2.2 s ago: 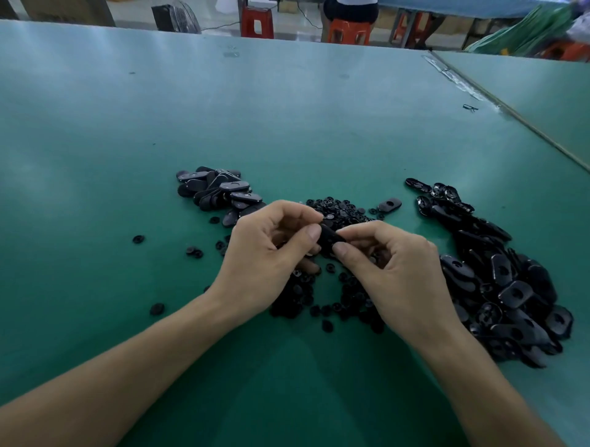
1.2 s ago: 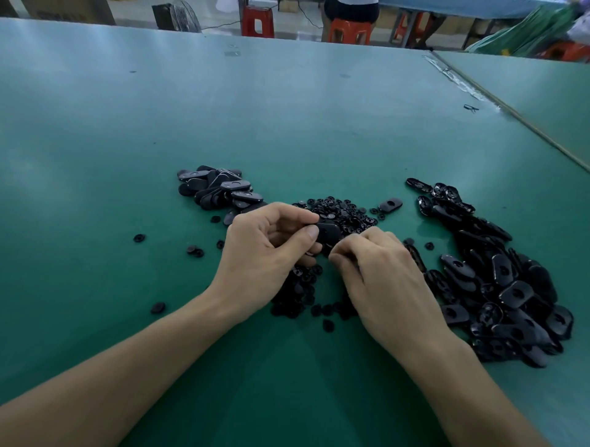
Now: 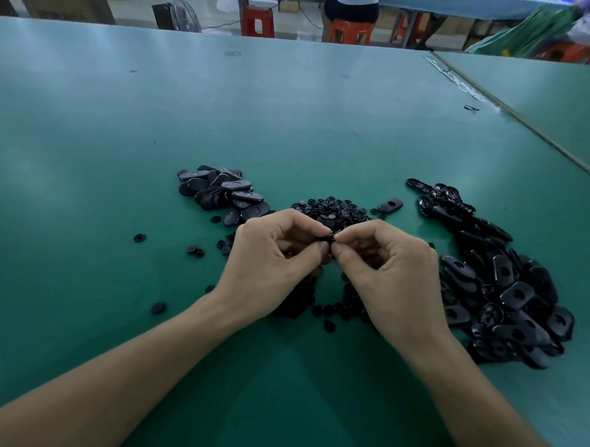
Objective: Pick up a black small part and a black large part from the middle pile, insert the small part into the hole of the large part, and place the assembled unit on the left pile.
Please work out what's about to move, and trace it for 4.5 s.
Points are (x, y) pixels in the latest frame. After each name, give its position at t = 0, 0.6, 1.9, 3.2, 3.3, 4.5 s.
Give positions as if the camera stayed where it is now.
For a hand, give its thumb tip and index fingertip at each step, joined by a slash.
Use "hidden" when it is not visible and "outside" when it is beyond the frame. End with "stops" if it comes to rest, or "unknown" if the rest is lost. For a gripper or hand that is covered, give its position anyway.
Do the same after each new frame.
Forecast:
black oval plastic shell: (325, 239) (324, 238) (324, 242) (249, 182) (249, 182) (256, 184)
black oval plastic shell: hidden hidden hidden (363, 233) (352, 233) (329, 226)
left hand: (326, 246)/(329, 237) (324, 249)/(327, 235) (328, 253)/(329, 234) (245, 178)/(241, 170) (280, 190)/(275, 191) (333, 239)/(327, 219)
right hand: (334, 245)/(334, 245) (330, 247)/(327, 243) (334, 249)/(335, 248) (372, 229)/(364, 215) (355, 240)/(351, 220) (337, 243)/(334, 239)

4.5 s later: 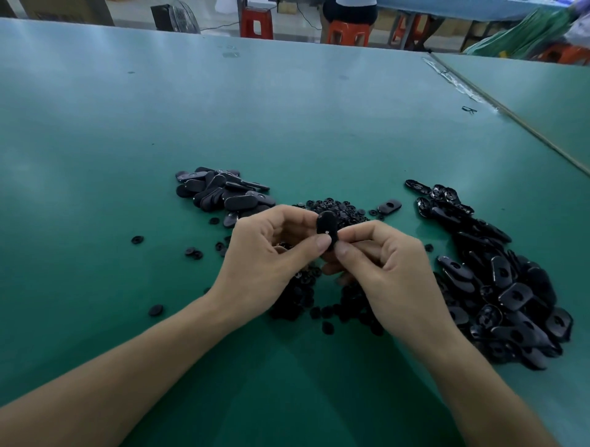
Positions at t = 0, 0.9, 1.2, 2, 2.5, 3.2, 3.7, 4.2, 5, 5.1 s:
black oval plastic shell: (327, 229) (321, 223) (320, 227) (326, 235) (323, 241) (315, 237) (323, 243) (324, 244) (319, 249) (321, 244)
left hand: (331, 241)/(325, 222) (308, 227)/(320, 208) (313, 233)/(320, 214) (318, 245)/(324, 227) (324, 250)/(331, 233) (318, 243)/(323, 230) (328, 250)/(329, 228) (325, 250)/(330, 232) (325, 256)/(325, 244) (320, 248)/(321, 236)
right hand: (335, 245)/(332, 241) (345, 238)/(343, 233) (341, 236)/(344, 254) (342, 240)/(340, 232) (332, 246)/(331, 244) (323, 253)/(317, 237) (333, 253)/(335, 246) (332, 255)/(335, 247) (330, 254)/(329, 248) (343, 239)/(337, 237)

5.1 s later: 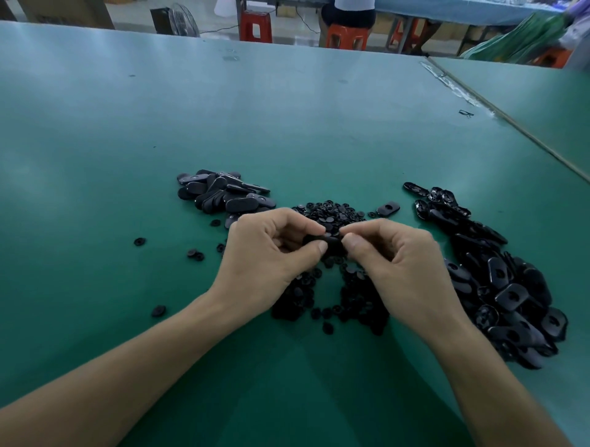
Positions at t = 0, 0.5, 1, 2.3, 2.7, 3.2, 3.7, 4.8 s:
black oval plastic shell: (324, 243) (242, 198) hidden (243, 199) stops
black oval plastic shell: (388, 209) (385, 210) (369, 198) (316, 229) (317, 231) (319, 236) (315, 240) (319, 241)
left hand: (323, 247)/(323, 235) (242, 182)/(245, 177) (289, 192)/(286, 194) (302, 229)/(309, 218) (307, 236)/(313, 224) (316, 244)/(323, 229) (319, 247)/(326, 232) (324, 250)/(330, 228)
right hand: (344, 239)/(339, 236) (404, 223)/(375, 190) (368, 205)/(362, 197) (337, 242)/(339, 248) (338, 235)/(331, 226) (325, 244)/(322, 240) (328, 247)/(318, 237) (327, 249)/(330, 245)

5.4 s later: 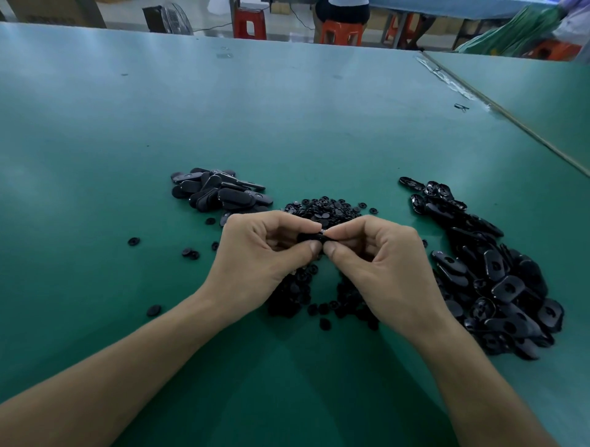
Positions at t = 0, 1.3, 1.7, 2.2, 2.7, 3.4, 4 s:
black oval plastic shell: (313, 238) hidden (236, 195) stops
black oval plastic shell: hidden (418, 247) (394, 231) (325, 237) (309, 223) (307, 220) (315, 228)
left hand: (318, 247)/(321, 228) (271, 190)/(271, 195) (324, 245)/(323, 238) (313, 237)/(316, 235) (299, 223)/(305, 211) (294, 222)/(300, 212) (304, 233)/(310, 220)
right hand: (322, 244)/(322, 239) (424, 254)/(406, 236) (395, 234)/(382, 217) (331, 238)/(331, 233) (330, 242)/(328, 223) (336, 232)/(331, 236) (328, 233)/(330, 231)

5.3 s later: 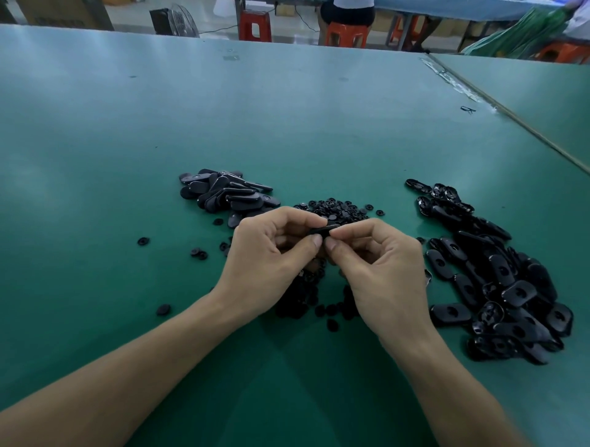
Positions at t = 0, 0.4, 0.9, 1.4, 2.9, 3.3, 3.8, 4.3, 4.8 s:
black oval plastic shell: (324, 229) (320, 232) (322, 236) (323, 241) (235, 188) stops
black oval plastic shell: (440, 264) (440, 264) (440, 264) (440, 264) (431, 251) (392, 228) (334, 239) (319, 222) (322, 230)
left hand: (319, 239)/(327, 223) (318, 241)/(326, 227) (321, 244)/(325, 223) (325, 250)/(330, 233) (236, 182)/(232, 182) (284, 187)/(283, 193) (323, 236)/(326, 226) (302, 220)/(310, 210) (310, 230)/(314, 220)
right hand: (326, 239)/(328, 239) (324, 243)/(321, 237) (329, 245)/(327, 228) (329, 252)/(334, 245) (437, 265)/(418, 233) (387, 232)/(382, 211) (339, 238)/(341, 232) (328, 252)/(327, 238) (332, 248)/(332, 250)

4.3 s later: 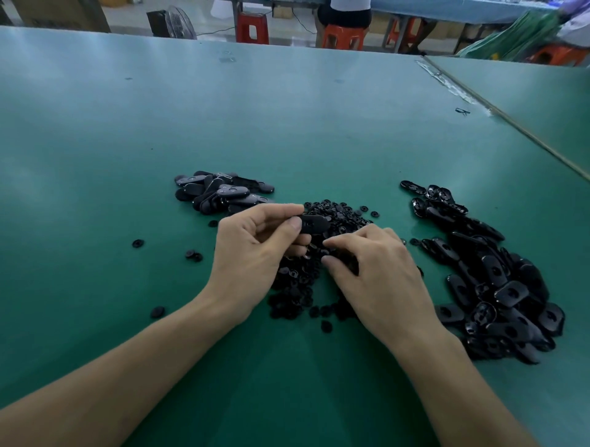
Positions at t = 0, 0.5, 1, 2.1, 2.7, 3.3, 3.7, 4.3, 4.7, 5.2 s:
black oval plastic shell: (313, 224) (316, 232) (314, 228) (321, 236) (322, 236) (322, 239) (319, 236) (316, 242) (305, 236) (318, 238)
left hand: (297, 222)/(304, 211) (304, 231)/(308, 222) (303, 231)/(306, 221) (317, 242)/(318, 228) (315, 244)/(318, 232) (317, 247)/(323, 233) (313, 243)/(317, 230) (319, 252)/(324, 235) (312, 244)/(316, 229) (322, 247)/(322, 229)
right hand: (323, 253)/(322, 239) (327, 249)/(327, 251) (331, 245)/(328, 248) (330, 236)/(332, 235) (326, 240)/(327, 228) (324, 246)/(325, 237) (326, 243)/(321, 235) (324, 249)/(318, 241) (319, 249)/(309, 232) (327, 248)/(327, 234)

